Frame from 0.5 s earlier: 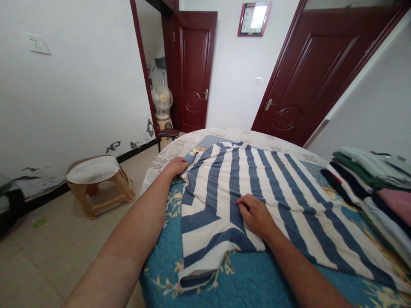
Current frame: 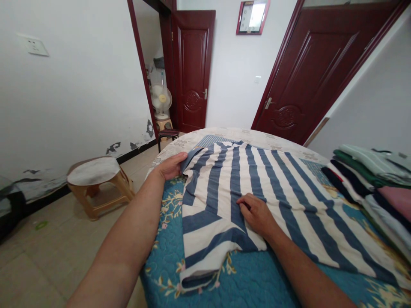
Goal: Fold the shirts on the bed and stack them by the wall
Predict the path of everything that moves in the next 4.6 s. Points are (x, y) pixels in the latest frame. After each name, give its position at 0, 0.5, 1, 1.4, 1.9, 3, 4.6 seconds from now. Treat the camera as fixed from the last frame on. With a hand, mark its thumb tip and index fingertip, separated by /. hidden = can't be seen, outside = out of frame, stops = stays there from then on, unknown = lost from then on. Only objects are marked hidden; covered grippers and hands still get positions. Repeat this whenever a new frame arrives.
blue and white striped T-shirt: (260, 192) (260, 192) (260, 193) (252, 188) (249, 184) (265, 192) (270, 201)
left hand: (189, 156)/(193, 157) (193, 158)/(194, 168) (191, 160)/(187, 164) (188, 164)/(183, 155) (201, 176)/(196, 169) (206, 230)/(204, 227) (209, 181)/(205, 178)
right hand: (243, 204)/(237, 205) (243, 204)/(237, 205) (243, 205)/(237, 205) (242, 205)/(236, 204) (267, 214)/(262, 207) outside unknown

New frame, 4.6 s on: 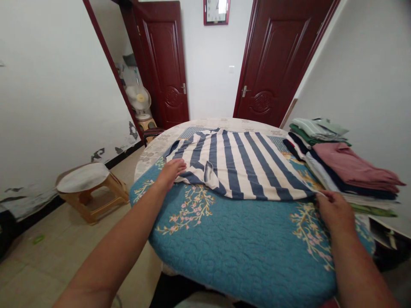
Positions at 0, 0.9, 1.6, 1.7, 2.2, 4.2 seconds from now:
blue and white striped T-shirt: (234, 167) (227, 171) (228, 159) (230, 157) (225, 160) (224, 162)
left hand: (186, 160)/(184, 160) (170, 187)/(170, 188) (180, 143)/(181, 140) (181, 141)/(181, 140) (177, 158)/(174, 152) (161, 170)/(162, 163)

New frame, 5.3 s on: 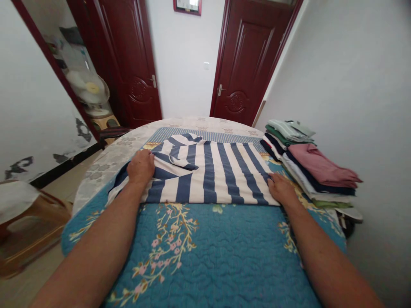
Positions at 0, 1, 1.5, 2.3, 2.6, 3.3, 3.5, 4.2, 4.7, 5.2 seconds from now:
left hand: (154, 155)/(152, 154) (159, 165)/(156, 153) (156, 165)/(159, 154) (153, 163)/(154, 154) (154, 164)/(161, 152) (159, 176)/(172, 165) (157, 175)/(169, 161) (146, 179)/(156, 166) (149, 188)/(158, 176) unknown
right hand: (270, 180)/(269, 174) (274, 173)/(273, 169) (187, 164)/(183, 154) (193, 163)/(193, 159) (189, 166)/(189, 164) (203, 171)/(202, 170) (204, 171)/(200, 169) (176, 188)/(170, 187) (182, 169)/(181, 167) (173, 197)/(169, 198)

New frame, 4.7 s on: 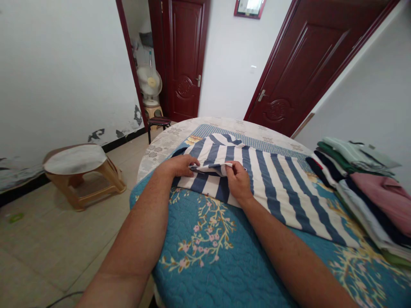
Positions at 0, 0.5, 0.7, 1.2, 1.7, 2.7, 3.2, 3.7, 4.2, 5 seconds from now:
blue and white striped T-shirt: (249, 178) (249, 178) (247, 178) (246, 177) (245, 176) (242, 175) (240, 170) (241, 172) (243, 174) (251, 179)
right hand: (227, 166)/(224, 164) (214, 190)/(210, 189) (209, 191)/(206, 188) (237, 169)/(236, 165) (239, 170)/(237, 168) (241, 169)/(239, 167) (243, 181)/(246, 169) (293, 197)/(298, 189) (307, 198)/(314, 195) (304, 199)/(311, 189)

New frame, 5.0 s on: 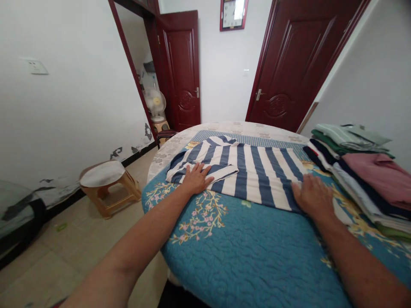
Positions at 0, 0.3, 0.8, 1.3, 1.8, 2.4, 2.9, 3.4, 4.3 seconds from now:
left hand: (213, 178)/(211, 167) (206, 174)/(204, 165) (197, 174)/(195, 165) unknown
right hand: (293, 184)/(301, 175) (256, 191)/(258, 179) (271, 192)/(276, 181) (322, 191)/(326, 184) (313, 180)/(310, 178) (316, 180)/(315, 176) (294, 179)/(297, 172) (295, 184)/(302, 180) (299, 184)/(307, 180)

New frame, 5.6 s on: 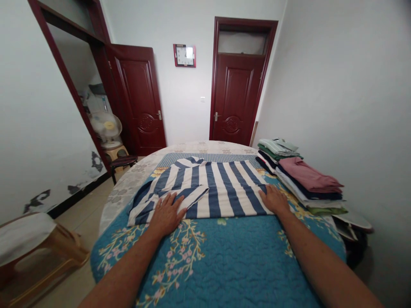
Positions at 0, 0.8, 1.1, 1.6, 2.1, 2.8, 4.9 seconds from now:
blue and white striped T-shirt: (209, 189) (209, 189) (209, 189) (209, 189) (209, 189) (209, 189) (214, 197)
left hand: (184, 208)/(184, 197) (184, 209)/(181, 196) (184, 208)/(181, 196) (183, 208)/(181, 196) (183, 207)/(180, 196) (183, 206)/(180, 197) (172, 189)/(169, 191)
right hand: (261, 191)/(267, 186) (263, 190)/(269, 186) (263, 189)/(269, 186) (263, 190)/(269, 186) (263, 189)/(269, 185) (263, 190)/(268, 186) (269, 180)/(269, 181)

